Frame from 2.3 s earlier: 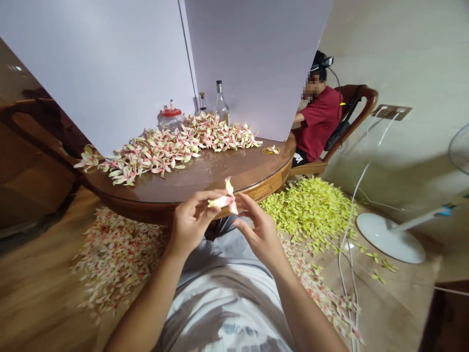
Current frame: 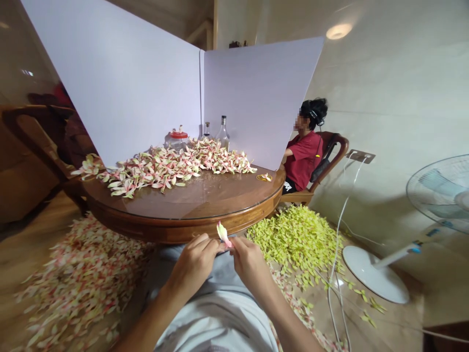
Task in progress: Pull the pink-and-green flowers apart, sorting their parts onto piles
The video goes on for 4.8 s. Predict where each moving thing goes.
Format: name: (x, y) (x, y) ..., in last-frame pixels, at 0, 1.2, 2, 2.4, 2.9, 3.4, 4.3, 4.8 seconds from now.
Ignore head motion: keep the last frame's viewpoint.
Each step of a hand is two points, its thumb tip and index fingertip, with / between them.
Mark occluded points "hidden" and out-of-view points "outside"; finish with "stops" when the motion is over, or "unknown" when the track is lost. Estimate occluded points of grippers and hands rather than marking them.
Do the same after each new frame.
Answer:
pink-and-green flower: (224, 239) (231, 266) (230, 261) (233, 269) (228, 272) (226, 274) (207, 190) (209, 191)
left hand: (219, 245)/(221, 254) (223, 249)/(218, 259) (226, 257)/(228, 255) (227, 255)/(226, 267) (223, 268)/(211, 288) (218, 258)/(222, 259) (208, 189)/(210, 192) (209, 190)/(209, 189)
right hand: (233, 246)/(226, 252) (236, 256)/(233, 259) (237, 254)/(230, 250) (236, 257)/(233, 262) (238, 285)/(222, 267) (229, 263)/(226, 268) (211, 186)/(211, 191) (210, 184)/(210, 191)

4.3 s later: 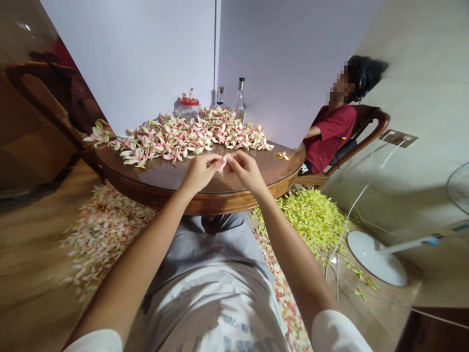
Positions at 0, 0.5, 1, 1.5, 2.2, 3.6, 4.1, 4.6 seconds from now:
left hand: (225, 162)/(225, 166) (223, 165)/(223, 163) (222, 168)/(219, 177) (223, 171)/(219, 181) (223, 168)/(220, 166) (226, 166)/(220, 169) (213, 158)/(212, 165) (185, 153)/(190, 156)
right hand: (229, 158)/(228, 164) (225, 158)/(225, 166) (222, 163)/(224, 166) (221, 166)/(226, 172) (223, 163)/(221, 165) (223, 164)/(223, 167) (225, 165)/(226, 166) (237, 155)/(235, 158)

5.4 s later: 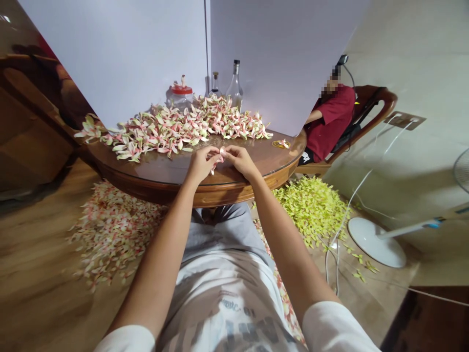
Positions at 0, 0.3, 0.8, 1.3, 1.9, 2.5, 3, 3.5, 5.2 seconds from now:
right hand: (221, 153)/(222, 156) (221, 153)/(223, 155) (222, 153)/(222, 155) (221, 152)/(223, 156) (221, 153)/(224, 156) (221, 154)/(223, 156) (221, 155)/(222, 157) (220, 154)/(222, 157) (233, 144)/(236, 147)

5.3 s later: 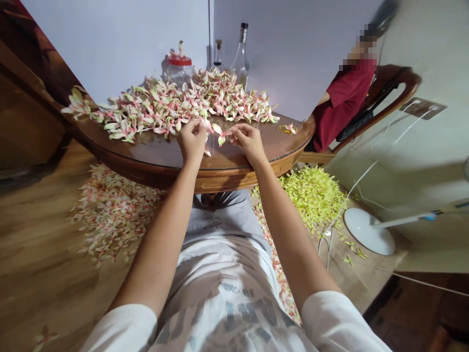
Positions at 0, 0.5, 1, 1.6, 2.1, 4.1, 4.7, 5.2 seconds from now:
pink-and-green flower: (221, 134) (226, 137) (224, 142) (225, 146) (225, 146) (231, 132) stops
three-petal pink-and-white flower piece: hidden hidden hidden hidden hidden (207, 125) (214, 129) (219, 132)
left hand: (199, 123)/(202, 126) (227, 137)/(228, 139) (226, 138)/(227, 141) (227, 140)/(228, 141) (227, 141)/(228, 142) (206, 123)/(206, 126) (226, 137)/(227, 134) (218, 130)/(221, 132)
right hand: (231, 127)/(233, 131) (230, 132)/(228, 136) (228, 134)/(227, 138) (226, 134)/(228, 139) (226, 135)/(230, 139) (228, 130)/(229, 131) (226, 132)/(226, 140) (232, 126)/(229, 135)

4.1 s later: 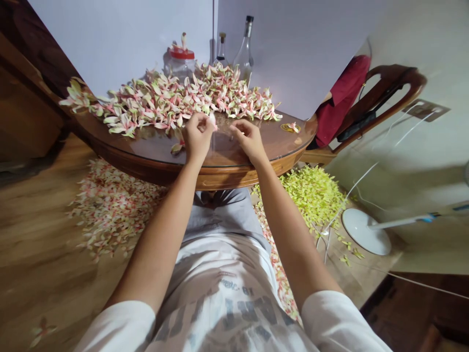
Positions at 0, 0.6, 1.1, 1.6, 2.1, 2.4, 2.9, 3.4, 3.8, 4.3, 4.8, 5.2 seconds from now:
pink-and-green flower: (234, 129) (230, 131) (231, 128) (240, 136) (233, 136) (224, 142) (232, 163) (234, 154) (185, 142) (194, 137) (174, 135) (201, 161)
three-petal pink-and-white flower piece: (212, 121) (218, 125) (223, 128) (215, 145) stops
curled pink-and-green flower piece: hidden hidden hidden hidden hidden hidden hidden hidden (252, 150) (239, 140) stops
small pink-and-white flower piece: hidden hidden hidden (206, 121) (197, 142) (194, 136) stops
left hand: (208, 119)/(208, 122) (229, 134)/(230, 131) (221, 127)/(223, 129) (207, 118)/(210, 117) (194, 134)/(199, 132) (221, 149)/(225, 141) (233, 168)/(233, 158) (231, 162)/(235, 163) (180, 127)/(187, 137) (200, 128)/(201, 125) (180, 137)/(178, 124) (207, 160)/(206, 141)
right hand: (231, 127)/(231, 128) (229, 129)/(229, 137) (235, 123)/(232, 133) (234, 135)/(234, 134) (230, 130)/(235, 142) (226, 146)/(217, 142) (229, 156)/(233, 153) (228, 160)/(233, 160) (262, 146)/(262, 150) (255, 142)/(257, 140) (233, 154)/(234, 145) (219, 170)/(209, 160)

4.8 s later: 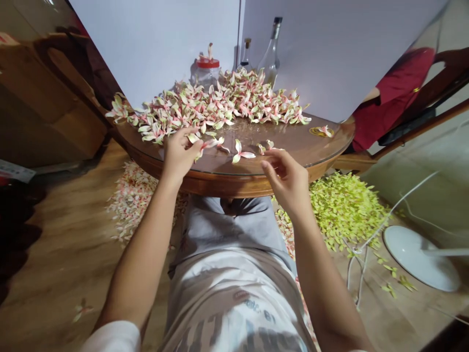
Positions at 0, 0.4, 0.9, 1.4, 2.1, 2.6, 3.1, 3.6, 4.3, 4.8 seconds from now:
pink-and-green flower: (199, 143) (227, 171) (237, 186) (254, 195) (250, 204) (243, 209) (247, 207) (253, 192) (260, 199) (256, 202)
left hand: (205, 145)/(203, 131) (234, 171)/(234, 151) (243, 180)/(244, 163) (257, 190)/(260, 184) (262, 199)/(260, 192) (257, 197)/(254, 197) (255, 197)/(260, 185) (257, 200)/(260, 185) (264, 204)/(264, 195) (262, 209)/(258, 197)
right hand: (260, 163)/(261, 153) (246, 181)/(236, 171) (251, 190)/(248, 188) (261, 186)/(257, 188) (267, 183)/(261, 199) (256, 197)/(255, 199) (261, 195)/(255, 205) (262, 194)/(257, 192) (266, 202)/(263, 213) (264, 203)/(258, 198)

